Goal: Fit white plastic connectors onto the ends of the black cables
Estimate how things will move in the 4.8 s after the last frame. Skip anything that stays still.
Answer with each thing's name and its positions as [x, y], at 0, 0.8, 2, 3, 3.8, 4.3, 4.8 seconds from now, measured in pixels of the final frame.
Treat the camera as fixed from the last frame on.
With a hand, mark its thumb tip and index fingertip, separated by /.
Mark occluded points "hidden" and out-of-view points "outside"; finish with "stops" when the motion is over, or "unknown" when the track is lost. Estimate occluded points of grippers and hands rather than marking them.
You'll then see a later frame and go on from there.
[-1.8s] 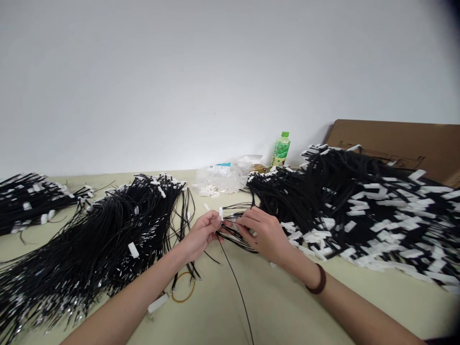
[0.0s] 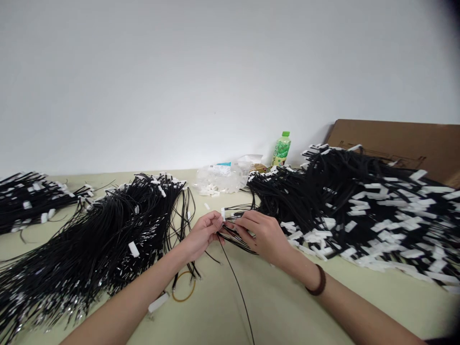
black cable bundle with white connectors: [231, 228] [232, 228] [227, 219] stops
left hand: [225, 218]/[224, 225] [226, 219]/[225, 225] [211, 207]/[211, 212] [212, 208]/[211, 213] [214, 209]/[212, 213] [215, 209]/[214, 214] [217, 210]/[216, 216]
right hand: [237, 226]/[236, 229] [238, 224]/[238, 228] [286, 191]/[280, 188] [254, 213]/[250, 210] [249, 216]/[245, 214] [248, 219]/[244, 216] [245, 221]/[241, 220]

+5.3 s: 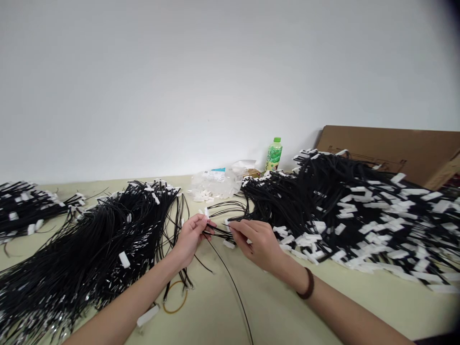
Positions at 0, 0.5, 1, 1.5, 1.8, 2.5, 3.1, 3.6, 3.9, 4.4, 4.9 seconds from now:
black cable bundle with white connectors: [221, 230] [220, 230] [219, 231] [219, 231] [219, 232] [219, 232] [223, 231] [231, 234] [231, 234] [224, 229] [221, 222]
left hand: [211, 217]/[210, 223] [214, 219]/[213, 225] [213, 219]/[214, 226] [214, 219]/[215, 227] [215, 220]/[215, 227] [216, 220]/[216, 227] [215, 219]/[216, 227] [215, 219]/[213, 226] [214, 219]/[213, 226] [209, 216]/[209, 222] [202, 213]/[203, 217]
right hand: [233, 231]/[229, 229] [231, 233]/[228, 233] [230, 238]/[224, 237] [228, 241]/[223, 240] [228, 241]/[224, 242] [228, 242]/[225, 242] [233, 234]/[228, 231] [278, 194]/[273, 189] [295, 180]/[293, 181] [305, 176]/[302, 179] [302, 179]/[300, 179]

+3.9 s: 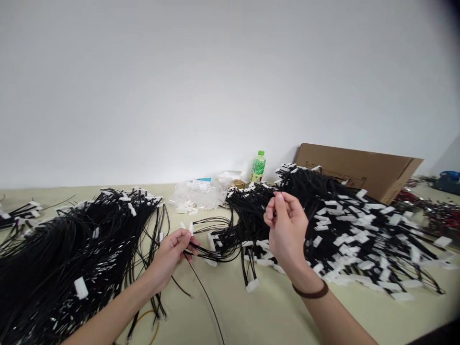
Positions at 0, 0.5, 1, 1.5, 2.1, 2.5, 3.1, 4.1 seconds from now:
black cable bundle with white connectors: [213, 252] [205, 246] [203, 238] [205, 244] [206, 246] [207, 249] [209, 252] [210, 253]
left hand: [195, 234]/[194, 242] [191, 231]/[190, 237] [183, 228]/[185, 231] [189, 231]/[190, 239] [191, 232]/[190, 241] [193, 235]/[191, 243] stops
right hand: [277, 195]/[275, 195] [286, 192]/[283, 194] [283, 195]/[282, 194] [273, 199]/[270, 196] [263, 201]/[260, 198] [261, 204]/[256, 200] [241, 216]/[238, 216] [232, 225]/[228, 226]

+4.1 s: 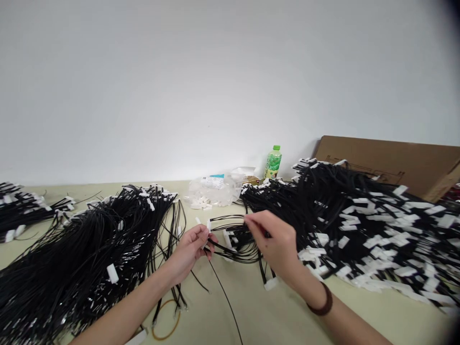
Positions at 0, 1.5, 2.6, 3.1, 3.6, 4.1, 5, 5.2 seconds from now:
black cable bundle with white connectors: [227, 247] [224, 252] [225, 250] [217, 237] [225, 244] [223, 244] [224, 248] [225, 249]
right hand: [250, 221]/[245, 221] [230, 245]/[227, 249] [231, 239]/[224, 235] [221, 260]/[208, 263] [269, 202]/[266, 192] [232, 236]/[232, 242] [230, 237]/[233, 248] [230, 239]/[233, 248]

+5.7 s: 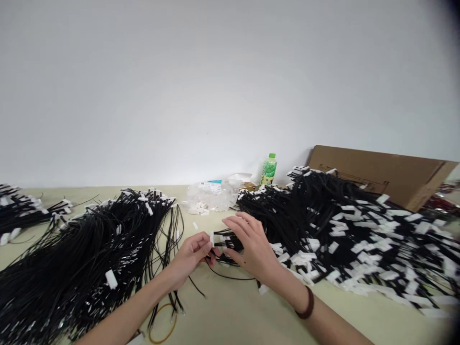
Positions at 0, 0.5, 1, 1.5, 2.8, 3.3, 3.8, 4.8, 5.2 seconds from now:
black cable bundle with white connectors: [223, 253] [219, 241] [233, 209] [263, 207] hidden hidden hidden hidden hidden
black cable bundle with one white connector: hidden hidden hidden hidden [122, 242] [208, 230] [226, 226] [266, 236] [251, 264]
left hand: [215, 241]/[212, 250] [199, 228]/[197, 226] [201, 228]/[200, 225] [204, 233]/[203, 229] [135, 216]/[137, 216] [196, 239]/[204, 233] [208, 245]/[213, 224] [202, 278]/[187, 278] [182, 246]/[169, 257]
right hand: [228, 244]/[223, 223] [270, 203]/[265, 208] [301, 170]/[302, 174] [276, 209]/[276, 206] [211, 262]/[199, 266] [208, 243]/[196, 237] [244, 215]/[232, 217] [293, 198]/[286, 200] [255, 202]/[248, 203]

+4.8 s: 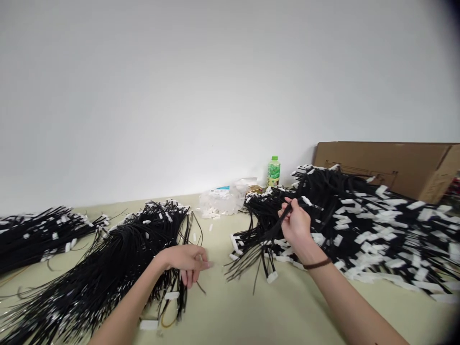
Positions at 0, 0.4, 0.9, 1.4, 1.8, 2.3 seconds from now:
black cable bundle with one white connector: [272, 233] [258, 256] [244, 269] [247, 275] [253, 283] [246, 286]
small white plastic connector: hidden hidden [212, 218] [213, 226] [220, 228] [222, 231]
left hand: [216, 268]/[205, 270] [199, 245]/[190, 254] [212, 233]/[217, 227] [211, 226]/[213, 221] [220, 231]/[218, 224] [223, 233]/[220, 228]
right hand: [292, 197]/[286, 199] [256, 203]/[252, 205] [227, 232]/[225, 225] [226, 238]/[221, 237] [220, 244]/[222, 255] [223, 244]/[224, 257]

